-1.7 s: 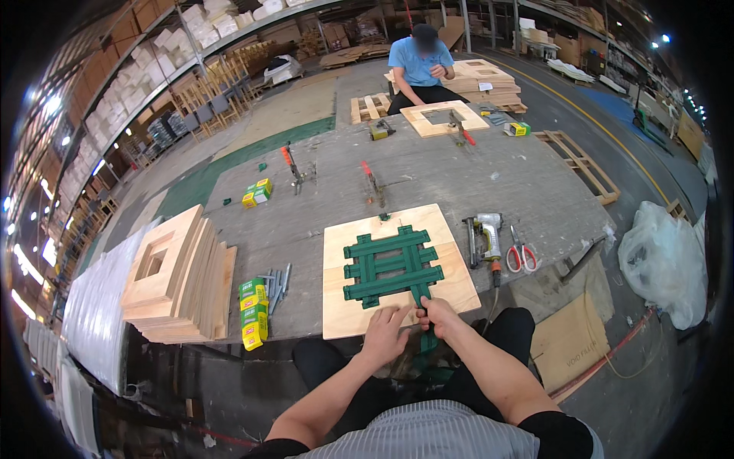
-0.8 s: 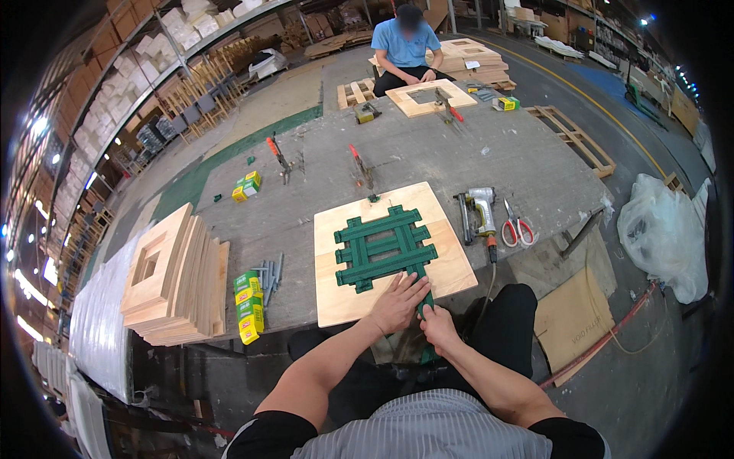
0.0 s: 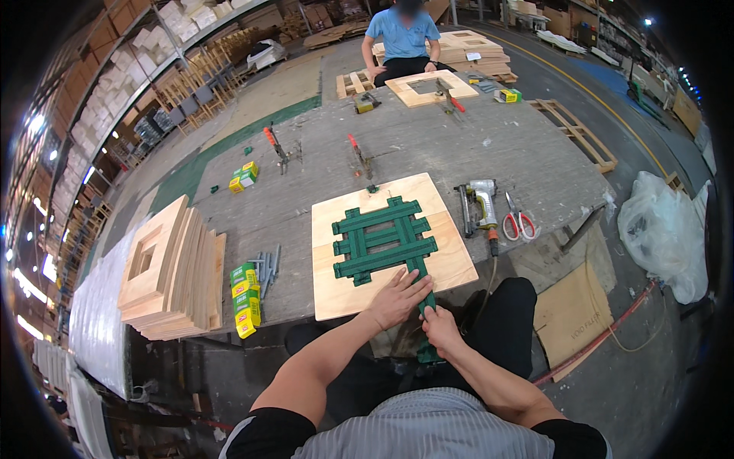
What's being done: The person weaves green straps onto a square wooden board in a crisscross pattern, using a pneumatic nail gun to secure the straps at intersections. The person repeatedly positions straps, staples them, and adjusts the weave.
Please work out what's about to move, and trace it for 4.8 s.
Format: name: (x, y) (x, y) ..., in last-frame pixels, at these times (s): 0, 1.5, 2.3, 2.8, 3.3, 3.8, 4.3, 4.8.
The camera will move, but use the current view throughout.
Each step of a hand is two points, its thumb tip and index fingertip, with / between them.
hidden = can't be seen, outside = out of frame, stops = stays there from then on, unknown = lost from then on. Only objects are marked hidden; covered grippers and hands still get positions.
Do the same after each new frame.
pneumatic nail gun: (483, 204) (483, 204) (487, 204) (450, 254) (423, 275) (409, 277) (411, 277) (426, 272)
long green webbing strap: (427, 305) (422, 293) (431, 293) (433, 290) (432, 288) (433, 289) (433, 286) (403, 291)
left hand: (412, 304)/(433, 281) (431, 302)/(430, 301) (436, 305)/(433, 294) (437, 300)/(435, 289) (437, 300)/(434, 288) (437, 301)/(434, 293) (437, 300)/(438, 298) (405, 254)/(415, 261)
right hand: (426, 307)/(421, 320) (427, 308)/(423, 309) (487, 209)/(500, 206) (455, 247)/(462, 244) (431, 286)/(437, 278) (424, 288)/(430, 283) (433, 281)/(440, 279) (441, 282)/(446, 278)

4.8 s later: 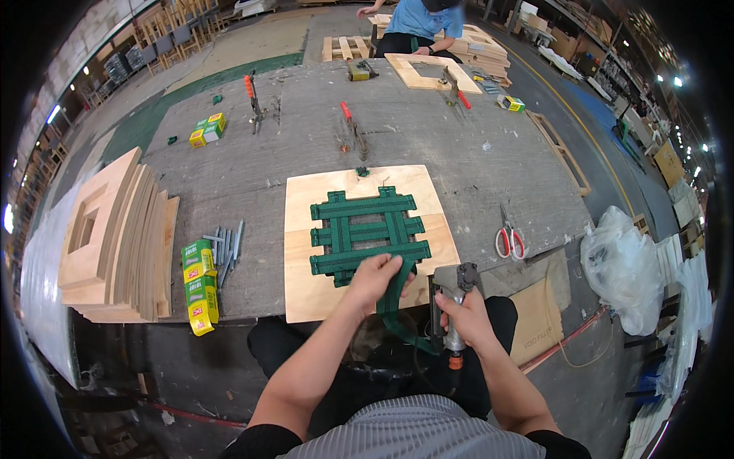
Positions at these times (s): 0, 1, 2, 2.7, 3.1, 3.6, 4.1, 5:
pneumatic nail gun: (452, 304) (424, 293) (487, 231) (494, 227) stops
red-handled scissors: (508, 236) (508, 236) (508, 236) (520, 241) (460, 269) (434, 274) (427, 268) (514, 237)
long green webbing strap: (391, 298) (389, 294) (400, 284) (388, 294) (383, 294) (378, 295) (375, 293) (330, 308)
left hand: (399, 258)/(406, 266) (400, 236)/(408, 245) (402, 277)/(395, 274) (395, 257)/(401, 262) (391, 236)/(398, 247) (390, 244)/(396, 254) (380, 250)/(386, 257) (324, 317)/(317, 315)
right hand: (437, 296)/(440, 290) (414, 294)/(420, 282) (477, 213)/(473, 220) (515, 243)/(523, 227) (460, 281)/(460, 255) (438, 286)/(434, 264) (428, 276)/(428, 257) (448, 298)/(447, 281)

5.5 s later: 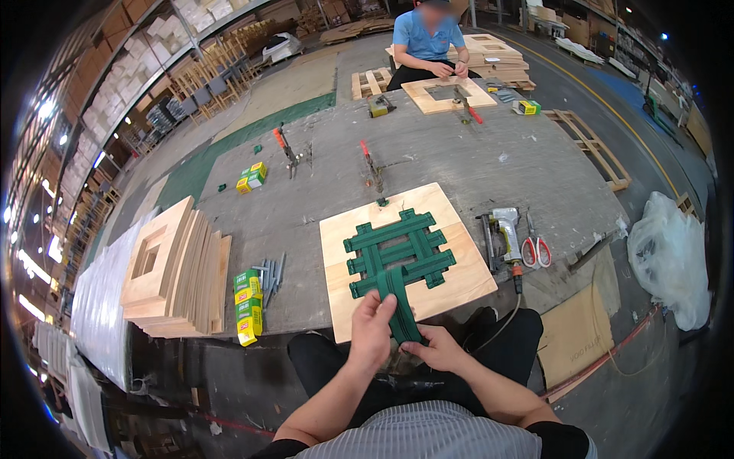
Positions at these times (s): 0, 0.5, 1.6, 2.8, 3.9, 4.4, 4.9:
long green webbing strap: (399, 312) (411, 300) (412, 300) (406, 285) (410, 291) (416, 294) (417, 294)
left hand: (390, 297)/(395, 292) (391, 245)/(388, 245) (397, 240)/(392, 244) (391, 231)/(391, 233) (388, 237)/(383, 234) (400, 244)/(394, 230) (403, 239)/(391, 223)
right hand: (405, 348)/(404, 337) (423, 339)/(421, 338) (404, 245)/(401, 251) (408, 291)/(406, 288) (396, 234)/(395, 231) (394, 219)/(395, 218) (395, 210)/(397, 207)

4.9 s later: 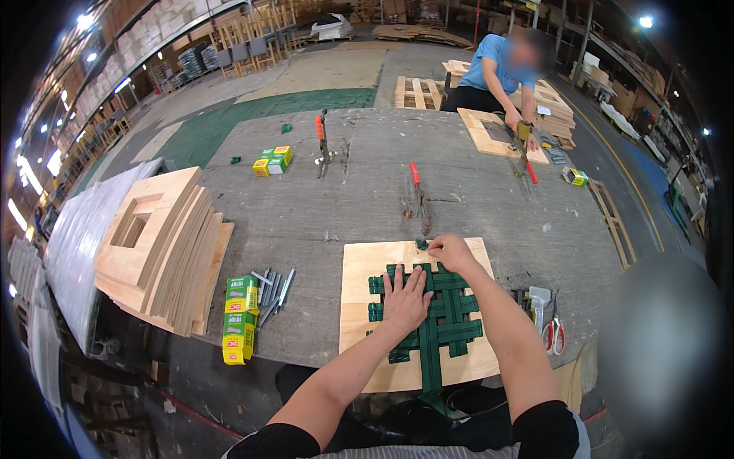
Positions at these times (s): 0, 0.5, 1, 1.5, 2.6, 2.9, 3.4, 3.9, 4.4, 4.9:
pneumatic nail gun: (536, 310) (536, 310) (536, 310) (532, 316) (442, 285) (438, 286) (434, 286) (436, 289) (443, 285) (488, 285)
right hand: (429, 253)/(430, 250) (420, 262)/(423, 260) (499, 257)/(499, 257) (527, 313)/(539, 310) (428, 266)/(433, 263) (426, 266)/(430, 266) (420, 267)/(424, 267) (422, 271)/(427, 271) (429, 269)/(434, 267) (482, 268)/(492, 272)

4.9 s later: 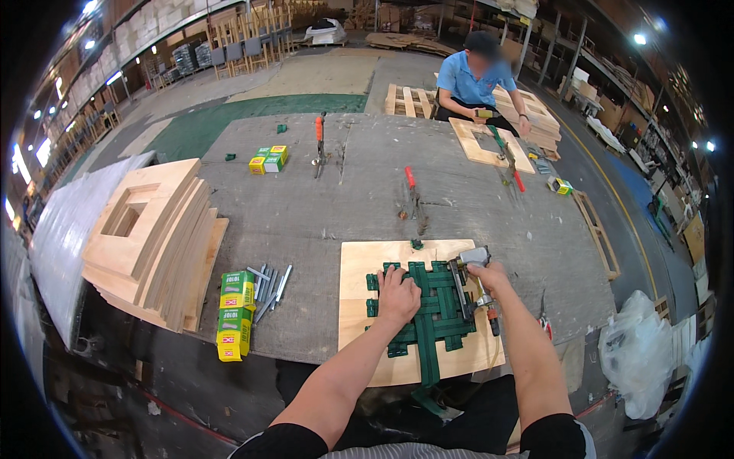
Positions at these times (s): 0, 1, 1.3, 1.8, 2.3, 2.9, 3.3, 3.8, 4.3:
long green webbing strap: (428, 356) (420, 364) (422, 377) (422, 367) (422, 378) (424, 383) (423, 384) (420, 363) (413, 352)
left hand: (415, 283)/(411, 278) (424, 386)/(426, 389) (427, 412)/(426, 415) (405, 374)/(428, 343) (407, 374)/(432, 352) (405, 376)/(431, 358) (406, 377)/(431, 360) (419, 412)/(427, 393) (422, 374)/(416, 367)
right hand: (467, 266)/(475, 270) (445, 345)/(435, 346) (417, 342)/(400, 350) (416, 360)/(409, 370) (418, 381)/(410, 393) (421, 388)/(412, 400) (418, 390)/(411, 402) (413, 380)/(409, 388) (411, 379)/(405, 375)

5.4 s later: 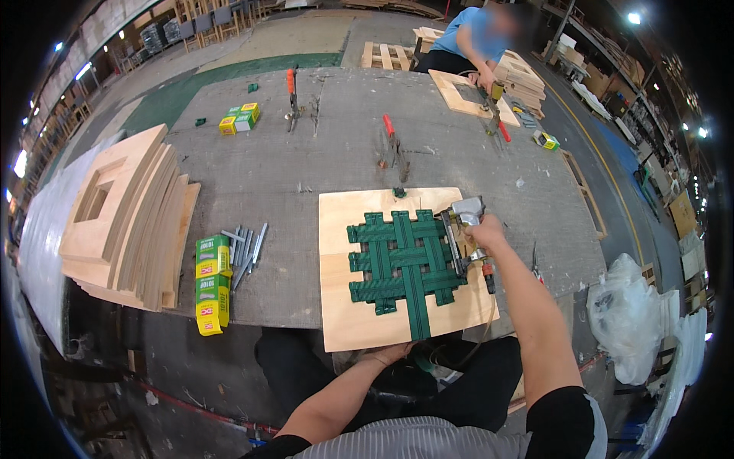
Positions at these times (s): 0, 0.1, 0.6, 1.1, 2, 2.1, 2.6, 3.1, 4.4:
pneumatic nail gun: (469, 232) (465, 232) (446, 324) (439, 330) (443, 335) (459, 335) (448, 330) (440, 326) (507, 269)
long green webbing strap: (417, 314) (412, 314) (418, 315) (417, 315) (413, 311) (414, 320) (396, 321) stops
left hand: (405, 329)/(407, 309) (404, 331)/(409, 312) (419, 335)/(415, 317) (418, 334)/(415, 317) (419, 332)/(420, 328) (421, 334)/(425, 337) (402, 264)/(409, 277) (403, 267)/(412, 279) (399, 327)/(405, 333)
right hand: (459, 229)/(466, 224) (467, 231)/(474, 226) (434, 318)/(437, 316) (424, 324)/(427, 318) (426, 323)/(429, 321) (442, 321)/(443, 320) (432, 317)/(434, 314) (423, 318)/(427, 313) (502, 247)/(498, 252)

